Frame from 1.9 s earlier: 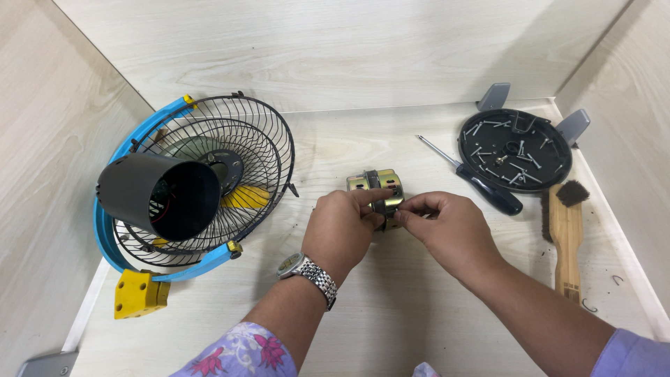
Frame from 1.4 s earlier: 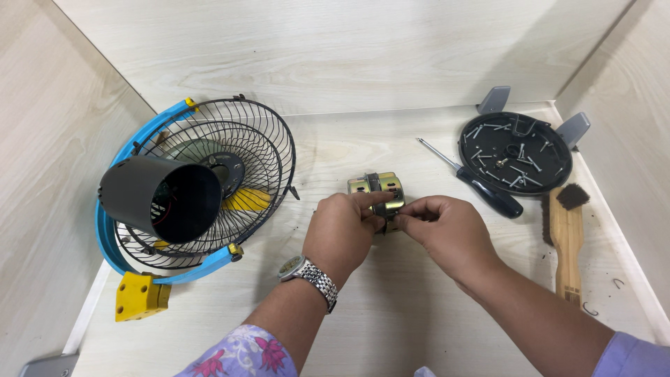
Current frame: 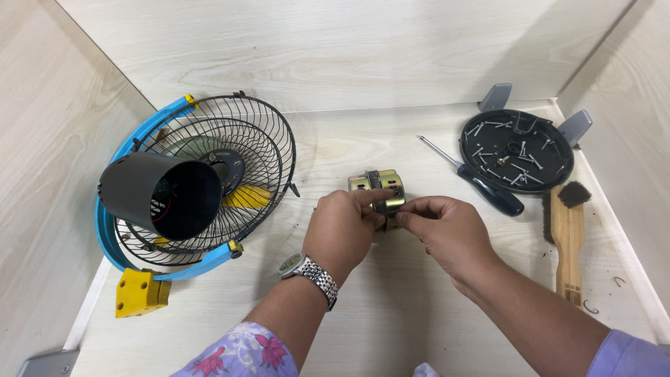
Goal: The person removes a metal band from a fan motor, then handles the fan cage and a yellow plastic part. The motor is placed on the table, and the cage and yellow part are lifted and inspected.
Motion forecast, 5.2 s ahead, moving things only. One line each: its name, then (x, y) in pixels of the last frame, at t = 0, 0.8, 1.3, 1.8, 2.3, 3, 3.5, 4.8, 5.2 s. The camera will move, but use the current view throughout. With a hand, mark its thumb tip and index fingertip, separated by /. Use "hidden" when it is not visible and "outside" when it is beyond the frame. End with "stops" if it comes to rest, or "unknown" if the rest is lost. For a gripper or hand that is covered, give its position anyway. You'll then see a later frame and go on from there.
right hand: (399, 218)/(398, 219) (400, 215)/(406, 223) (400, 217)/(403, 215) (400, 214)/(405, 213) (403, 203)/(409, 220) (401, 206)/(407, 216) (402, 214)/(408, 218) (399, 209)/(402, 222) (398, 215)/(404, 210)

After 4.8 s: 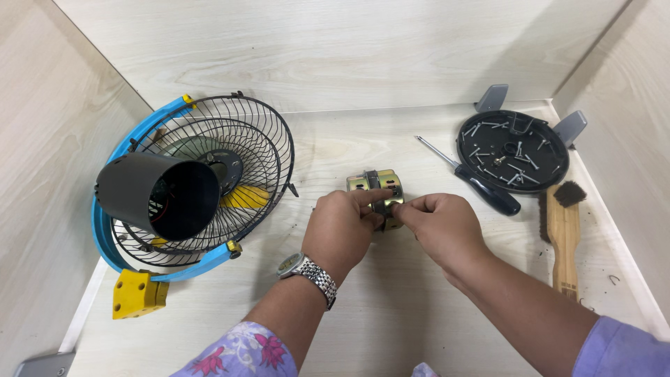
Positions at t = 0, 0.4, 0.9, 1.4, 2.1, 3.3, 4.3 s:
right hand: (395, 209)/(398, 222) (394, 215)/(400, 210) (401, 218)/(400, 205) (404, 212)/(396, 204) (400, 219)/(399, 210) (398, 207)/(402, 199) (396, 214)/(399, 195)

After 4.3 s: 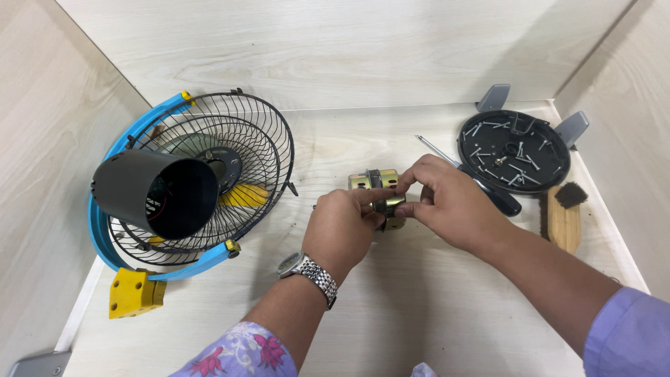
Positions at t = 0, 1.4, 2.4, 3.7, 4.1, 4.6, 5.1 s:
left hand: (376, 218)/(391, 194) (378, 220)/(390, 195) (381, 224)/(381, 181) (379, 227)/(370, 178) stops

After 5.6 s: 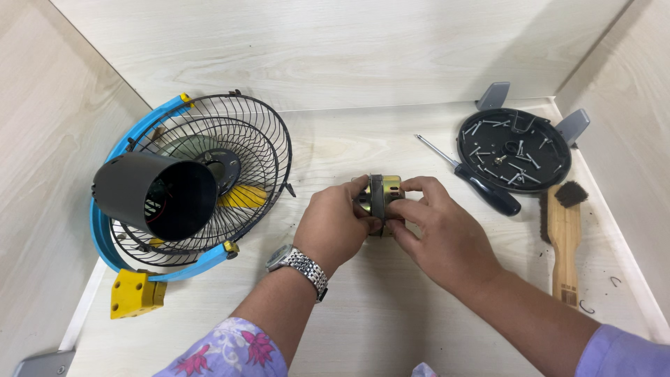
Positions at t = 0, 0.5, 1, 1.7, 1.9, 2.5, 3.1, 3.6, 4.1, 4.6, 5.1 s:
left hand: (369, 224)/(366, 179) (370, 224)/(367, 178) (373, 224)/(368, 180) (373, 224)/(370, 180) (371, 224)/(368, 180) (372, 224)/(367, 180) (374, 227)/(367, 182) (373, 223)/(363, 224) (385, 223)/(363, 231) stops
right hand: (391, 229)/(390, 212) (390, 232)/(395, 219) (391, 231)/(395, 218) (391, 232)/(393, 219) (390, 228)/(392, 217) (390, 226)/(382, 198) (391, 221)/(389, 221) (388, 228)/(387, 218) (389, 226)/(390, 217) stops

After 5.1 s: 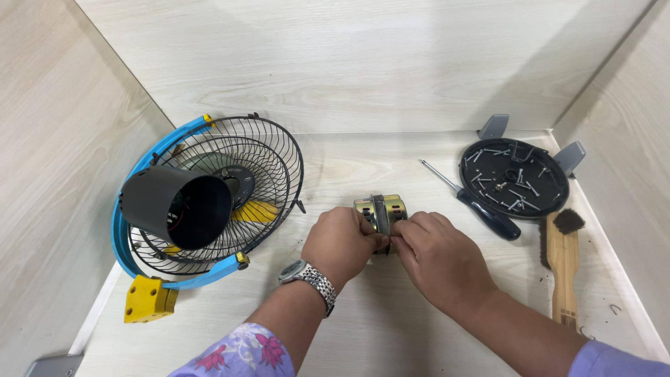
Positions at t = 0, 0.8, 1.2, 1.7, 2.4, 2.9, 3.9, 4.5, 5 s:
right hand: (396, 244)/(398, 235) (395, 246)/(401, 234) (397, 238)/(398, 211) (397, 239)/(393, 228) (402, 239)/(395, 229) (399, 235)/(409, 234) (394, 233)/(399, 244) (397, 242)/(399, 239) (400, 239)/(403, 209)

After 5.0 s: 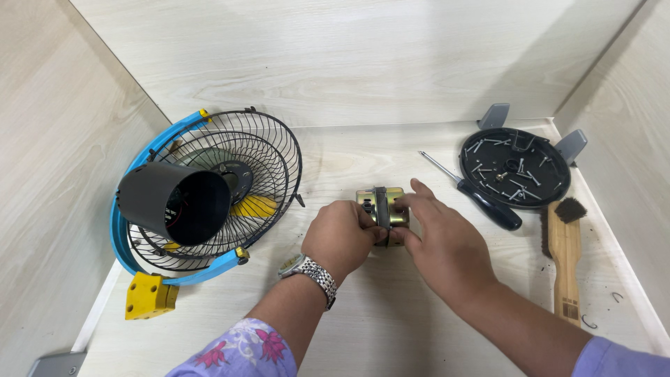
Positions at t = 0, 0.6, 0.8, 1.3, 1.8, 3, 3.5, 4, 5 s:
left hand: (383, 235)/(370, 237) (384, 235)/(371, 237) (384, 232)/(371, 236) (383, 235)/(370, 235) (383, 232)/(371, 234) (385, 232)/(373, 234) (394, 225)/(371, 232) (384, 229)/(373, 233) (384, 230)/(374, 233)
right hand: (398, 231)/(400, 201) (400, 221)/(404, 219) (396, 234)/(394, 224) (403, 218)/(400, 204) (398, 235)/(396, 227) (398, 235)/(397, 222) (403, 237)/(404, 225) (405, 233)/(405, 225) (399, 239)/(402, 227)

